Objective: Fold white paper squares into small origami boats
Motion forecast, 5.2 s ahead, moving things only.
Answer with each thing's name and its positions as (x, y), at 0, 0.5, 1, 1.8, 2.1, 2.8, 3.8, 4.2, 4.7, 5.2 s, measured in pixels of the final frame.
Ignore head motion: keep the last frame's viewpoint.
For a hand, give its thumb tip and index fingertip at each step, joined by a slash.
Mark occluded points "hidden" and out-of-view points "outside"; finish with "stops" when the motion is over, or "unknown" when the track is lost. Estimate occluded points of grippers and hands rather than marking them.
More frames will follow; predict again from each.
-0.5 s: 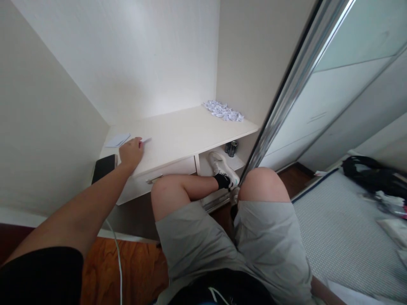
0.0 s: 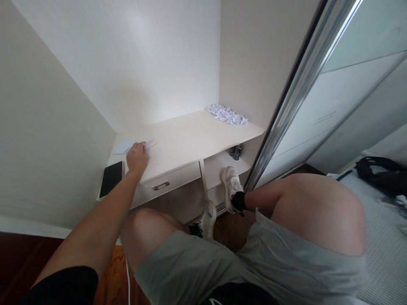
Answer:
white paper square: (149, 144) (158, 142) (160, 143) (167, 137) (167, 137) (169, 134) (170, 139) (172, 132) stops
white paper square: hidden hidden hidden (129, 141) (131, 139) (132, 137) (157, 128) stops
left hand: (144, 147)/(147, 144) (153, 142)/(149, 144) (156, 141)/(152, 146) (125, 143)/(122, 142) (129, 141)/(127, 138) (129, 135)/(123, 133) (161, 130)/(158, 130) (170, 129)/(169, 130) (169, 131)/(163, 131) (169, 130)/(167, 130)

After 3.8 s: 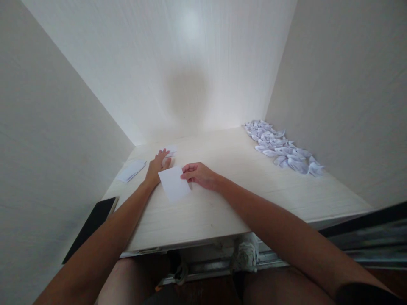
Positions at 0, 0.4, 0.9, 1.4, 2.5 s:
white paper square: (174, 183) (181, 170) (185, 165) (184, 164) (195, 178)
left hand: (173, 157)/(171, 154) (178, 167)/(180, 161) (178, 167)/(173, 160) (176, 168)/(174, 167) (194, 195)/(194, 179)
right hand: (179, 178)/(182, 174) (187, 167)/(189, 165) (190, 161)/(191, 156) (192, 161)/(192, 161) (194, 176)/(188, 173)

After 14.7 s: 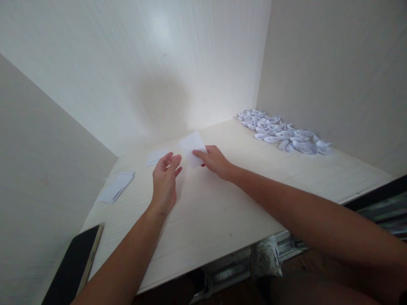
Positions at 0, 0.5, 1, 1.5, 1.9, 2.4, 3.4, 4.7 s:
white paper square: (194, 149) (187, 159) (189, 159) (186, 154) (184, 156) (185, 158) (186, 158) (189, 159)
left hand: (180, 154)/(175, 153) (187, 162)/(181, 162) (181, 166)/(176, 159) (188, 162)/(187, 166) (183, 159)/(180, 161) (184, 160)/(177, 151) stops
right hand: (193, 152)/(192, 159) (194, 155)/(194, 159) (196, 157)/(197, 157) (197, 156)/(199, 152) (191, 161)/(193, 153) (189, 155)/(194, 158) (192, 156)/(193, 149) (192, 155)/(193, 149)

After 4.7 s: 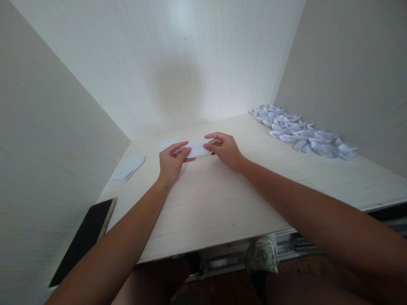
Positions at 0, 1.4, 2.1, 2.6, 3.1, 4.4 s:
white paper square: (199, 149) (198, 150) (203, 160) (206, 161) stops
left hand: (193, 148)/(188, 143) (192, 148)/(188, 144) (201, 155)/(197, 147) (203, 155)/(199, 149) (203, 158)/(199, 151) (205, 161)/(200, 156)
right hand: (203, 145)/(204, 139) (203, 147)/(204, 141) (201, 156)/(204, 159) (201, 153)/(204, 158) stops

